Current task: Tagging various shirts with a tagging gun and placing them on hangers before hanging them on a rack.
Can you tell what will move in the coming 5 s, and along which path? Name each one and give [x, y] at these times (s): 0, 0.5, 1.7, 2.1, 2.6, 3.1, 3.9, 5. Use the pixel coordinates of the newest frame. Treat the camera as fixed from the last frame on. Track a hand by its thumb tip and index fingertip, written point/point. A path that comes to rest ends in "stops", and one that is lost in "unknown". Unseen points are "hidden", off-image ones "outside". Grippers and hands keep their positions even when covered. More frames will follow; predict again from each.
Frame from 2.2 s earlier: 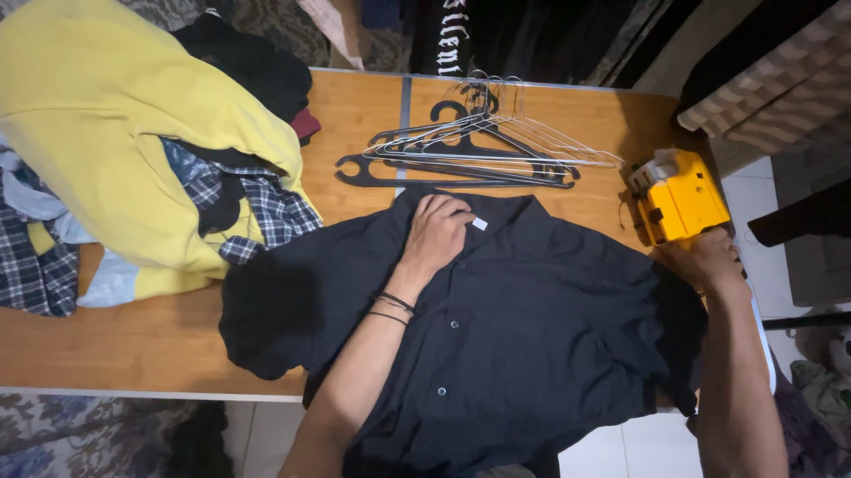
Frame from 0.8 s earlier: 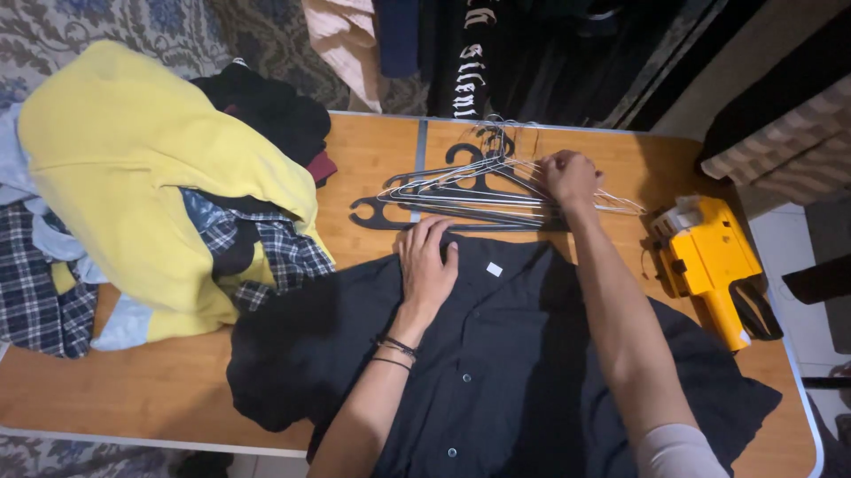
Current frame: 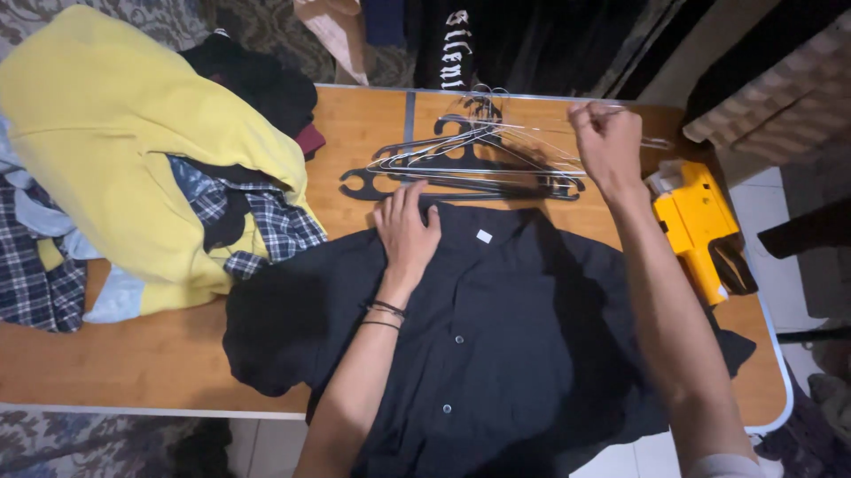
black button-up shirt: [485, 343] [485, 343] [486, 341] [494, 342] [496, 347] [491, 354] [484, 352] [492, 314]
silver wire hanger: [578, 133] [616, 126] [526, 202] [577, 225] [581, 228] [582, 233] [586, 210] [642, 103]
left hand: [433, 208]/[424, 184] [432, 204]/[429, 199] [427, 200]/[423, 187] [413, 199]/[413, 183] [415, 207]/[412, 191] [474, 219]/[457, 194] [420, 217]/[405, 205] [308, 183]/[311, 157]
right hand: [582, 109]/[577, 116] [609, 124]/[621, 98] [517, 167]/[515, 174] [555, 194]/[557, 206] [564, 199]/[561, 206] [538, 188]/[533, 195] [544, 148]/[537, 135] [764, 112]/[757, 114]

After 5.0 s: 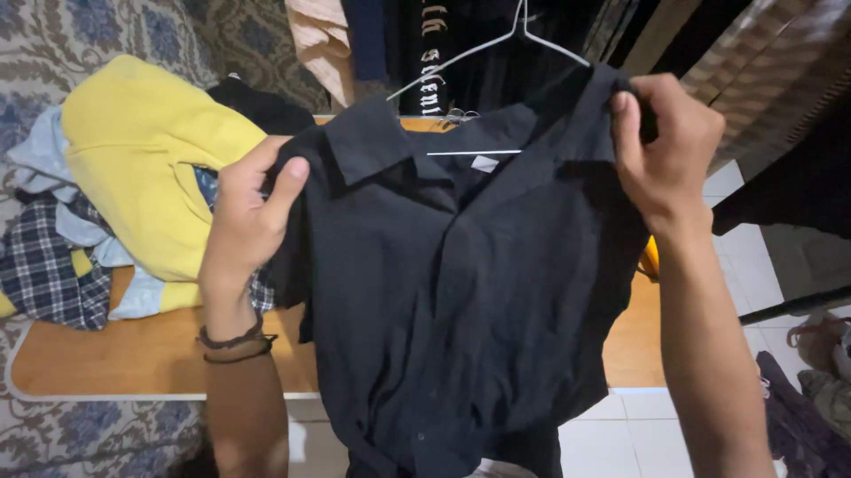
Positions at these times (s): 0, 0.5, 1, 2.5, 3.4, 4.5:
black button-up shirt: [459, 285] [458, 329] [454, 320] [478, 171] outside outside
silver wire hanger: [505, 80] [474, 178] [494, 160] outside outside outside
left hand: [302, 162]/[305, 147] [361, 232]/[358, 212] [354, 214]/[353, 192] [369, 80]/[374, 95] outside unknown
right hand: [631, 102]/[628, 104] [567, 174]/[576, 173] [576, 164]/[580, 158] [591, 52]/[590, 47] outside outside

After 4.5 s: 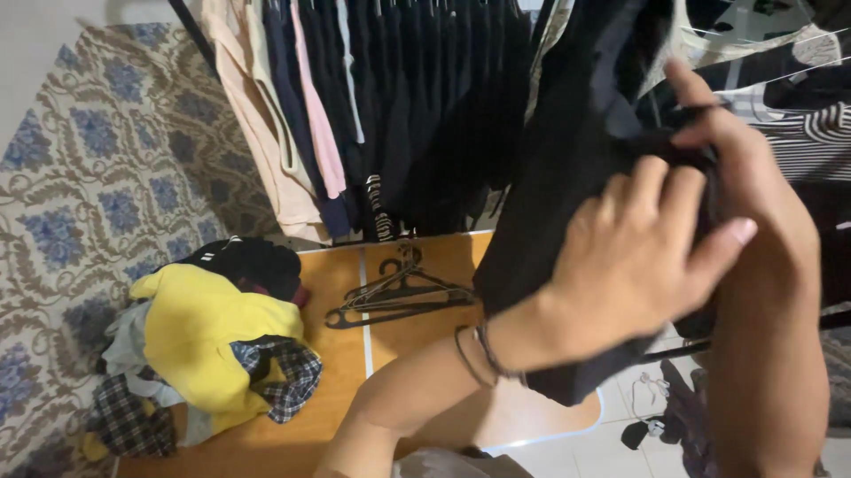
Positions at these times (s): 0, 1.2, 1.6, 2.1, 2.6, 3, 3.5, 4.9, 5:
black button-up shirt: [572, 173] [612, 54] [596, 25] [581, 1] [559, 48] [575, 19] [580, 27] [596, 38] [596, 39]
silver wire hanger: [652, 66] [572, 10] outside outside outside stops
left hand: [739, 230]/[683, 192] [522, 34]/[519, 35] [512, 35]/[514, 42] [499, 40]/[501, 50] [517, 46]/[506, 37] [518, 43]/[505, 26] [517, 57]/[505, 19] [509, 68]/[507, 46] [507, 67]/[504, 53]
right hand: [690, 131]/[660, 70] [572, 32]/[565, 7] [565, 5]/outside outside outside [524, 17]/[558, 14] [538, 36]/[555, 26] [529, 47]/[539, 30] [514, 56]/[525, 51]

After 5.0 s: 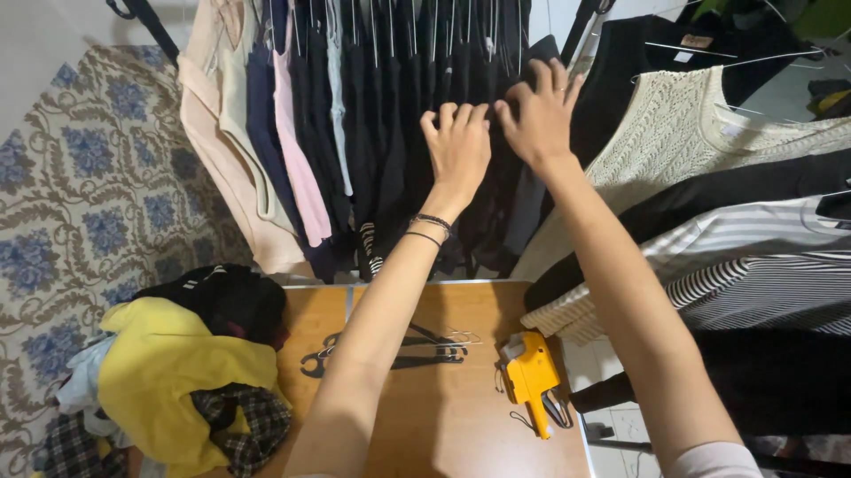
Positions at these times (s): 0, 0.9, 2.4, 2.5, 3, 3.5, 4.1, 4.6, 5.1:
black button-up shirt: [528, 193] [514, 168] [514, 168] [514, 168] [514, 168] hidden hidden hidden hidden
left hand: [486, 122]/[483, 106] [473, 107]/[462, 118] [472, 212]/[471, 185] [444, 252]/[443, 232] [379, 420]/[380, 408] [388, 444]/[389, 433] [396, 447]/[396, 435] stops
right hand: [498, 106]/[511, 100] [512, 89]/[525, 99] [492, 187]/[517, 154] [477, 230]/[498, 201] [426, 414]/[433, 378] [414, 442]/[420, 415] [417, 444]/[423, 423] stops

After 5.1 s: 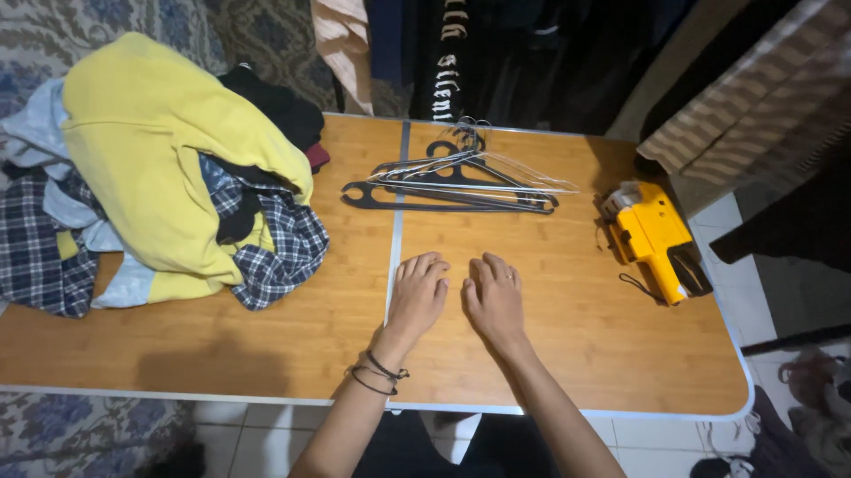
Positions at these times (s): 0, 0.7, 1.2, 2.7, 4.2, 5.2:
yellow sweatshirt: [160, 143] [160, 143] [160, 143] [173, 140] [231, 155] [202, 233]
black T-shirt with red print: [238, 218] [238, 218] [238, 218] [238, 218] [238, 218] [219, 196]
left hand: [445, 282]/[445, 268] [437, 273]/[442, 268] [418, 275]/[423, 270] [199, 137]/[159, 127] [335, 199]/[289, 159] [241, 218]/[197, 200]
right hand: [469, 280]/[476, 261] [453, 269]/[453, 253] [425, 271]/[426, 265] [426, 269]/[424, 269] stops

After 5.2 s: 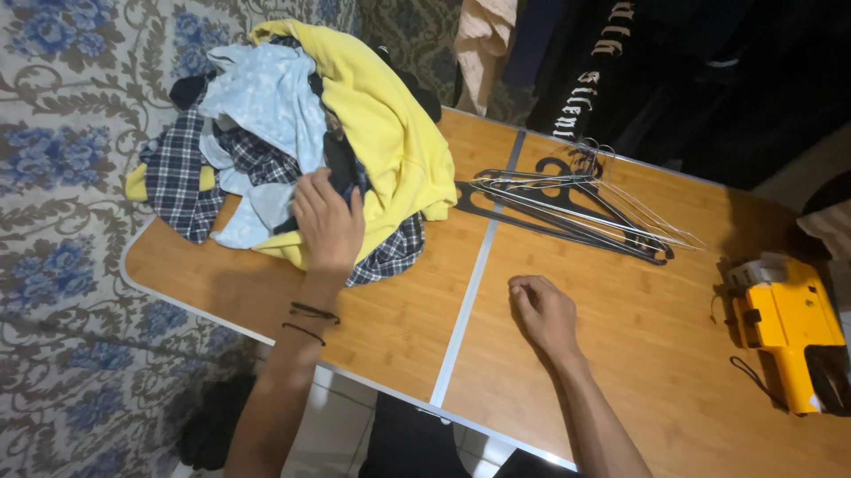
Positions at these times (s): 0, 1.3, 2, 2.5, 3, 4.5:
blue tie-dye printed T-shirt: [359, 175] [433, 157] [542, 129] [515, 177] [374, 136] [346, 123]
black T-shirt with red print: [339, 166] [337, 141] [341, 125] [330, 148] [284, 136] [219, 180]
left hand: [354, 192]/[322, 167] [310, 137]/[300, 140] [346, 148]/[325, 113] [322, 148]/[306, 125] [244, 99]/[228, 85] [268, 172]/[246, 156]
right hand: [515, 287]/[514, 285] [492, 108]/[465, 119] [685, 67]/[643, 88] [637, 154]/[617, 153] [404, 208]/[435, 185] [402, 67]/[404, 71]

